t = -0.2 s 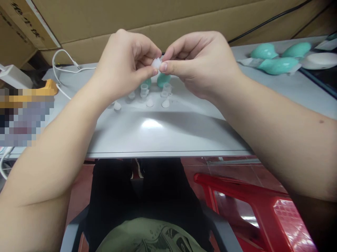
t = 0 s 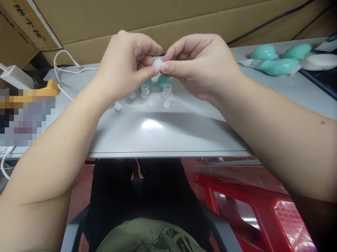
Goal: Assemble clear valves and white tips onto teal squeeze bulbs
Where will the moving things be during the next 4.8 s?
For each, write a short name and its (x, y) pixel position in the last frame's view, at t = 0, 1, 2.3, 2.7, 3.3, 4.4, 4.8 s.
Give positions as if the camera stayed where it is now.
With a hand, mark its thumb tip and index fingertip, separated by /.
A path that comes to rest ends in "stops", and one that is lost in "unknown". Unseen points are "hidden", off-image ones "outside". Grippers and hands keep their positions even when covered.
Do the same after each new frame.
white cone tip: (157, 64) (157, 65) (139, 79) (135, 107) (134, 106) (131, 105) (131, 105)
clear plastic valve: (132, 95) (132, 95) (132, 95) hidden hidden (147, 68) (155, 58)
left hand: (160, 74)/(166, 62) (159, 74)/(164, 73) (141, 83)/(137, 82) unknown
right hand: (157, 71)/(165, 62) (160, 63)/(165, 60) (151, 86)/(149, 86) (140, 105)/(139, 107) (139, 106)/(142, 106) (149, 88)/(149, 72) (151, 71)/(159, 68)

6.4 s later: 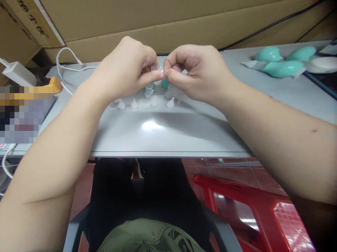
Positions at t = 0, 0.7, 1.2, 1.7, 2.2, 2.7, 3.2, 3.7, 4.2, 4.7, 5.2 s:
right hand: (162, 76)/(168, 77) (158, 77)/(168, 77) (157, 74)/(168, 77) (158, 71)/(168, 74) (158, 70)/(168, 74) (158, 68)/(168, 73) (158, 70)/(169, 74) (163, 72)/(170, 75) (167, 72)/(175, 70) (162, 76)/(172, 75) (160, 79)/(170, 69)

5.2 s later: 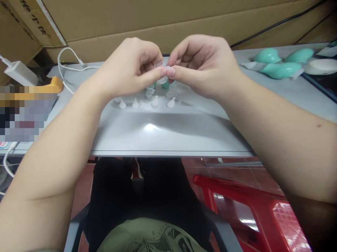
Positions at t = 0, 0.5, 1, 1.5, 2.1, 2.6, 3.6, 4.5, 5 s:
clear plastic valve: (163, 73) (154, 68) (137, 78) (134, 90) (133, 93) stops
white cone tip: (123, 104) (123, 104) (123, 104) (123, 104) (123, 104) (123, 104) (141, 62) (138, 81) (137, 72)
left hand: (169, 72)/(157, 80) (162, 72)/(151, 83) (138, 82)/(132, 86) (129, 92)/(126, 92) (134, 96)/(129, 93) (133, 98)/(121, 93) (153, 67)/(134, 62) (138, 93)/(136, 88) (143, 85)/(137, 82)
right hand: (162, 79)/(171, 69) (168, 69)/(171, 70) (163, 78)/(164, 80) (146, 94)/(140, 94) (142, 97)/(144, 94) (146, 80)/(144, 86) (137, 67)/(140, 58) (141, 80)/(140, 82) (137, 66)/(139, 73)

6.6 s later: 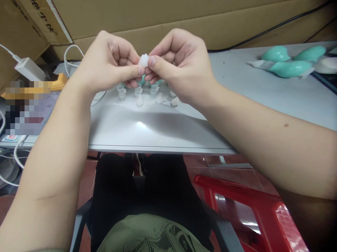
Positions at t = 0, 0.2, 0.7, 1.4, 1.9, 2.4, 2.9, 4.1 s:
white cone tip: (144, 61) (144, 64) (143, 62) (144, 56) (126, 92) (131, 102) (130, 104) (125, 102)
left hand: (151, 76)/(145, 72) (148, 78)/(146, 73) (145, 75)/(145, 72) (142, 56)/(150, 48) (121, 90)/(124, 91) (122, 98)/(126, 98) (123, 101)/(123, 100) (124, 91)/(124, 91)
right hand: (140, 58)/(156, 59) (144, 58)/(154, 58) (140, 64)/(153, 63) (145, 55)/(163, 56) (143, 88)/(138, 93) (137, 102)/(135, 107) stops

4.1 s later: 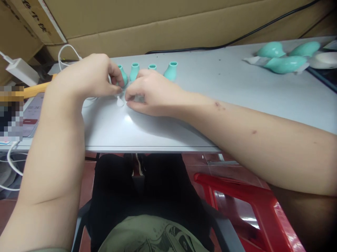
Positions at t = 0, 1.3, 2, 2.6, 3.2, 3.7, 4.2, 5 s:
right hand: (130, 102)/(129, 106) (133, 103)/(130, 107) (134, 104)/(132, 107) (135, 106)/(132, 110) (136, 107)/(133, 111) stops

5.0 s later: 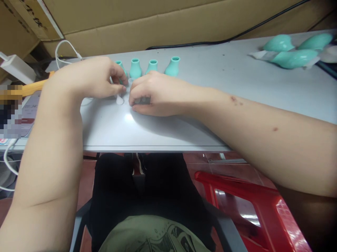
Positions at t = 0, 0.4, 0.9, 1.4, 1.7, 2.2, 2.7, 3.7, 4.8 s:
right hand: (136, 105)/(134, 109) (135, 106)/(135, 110) (136, 106)/(136, 110) (138, 107)/(137, 111) (137, 107)/(139, 112) (137, 107)/(138, 112) (137, 108)/(138, 113) (136, 106)/(136, 111) (136, 96)/(132, 102)

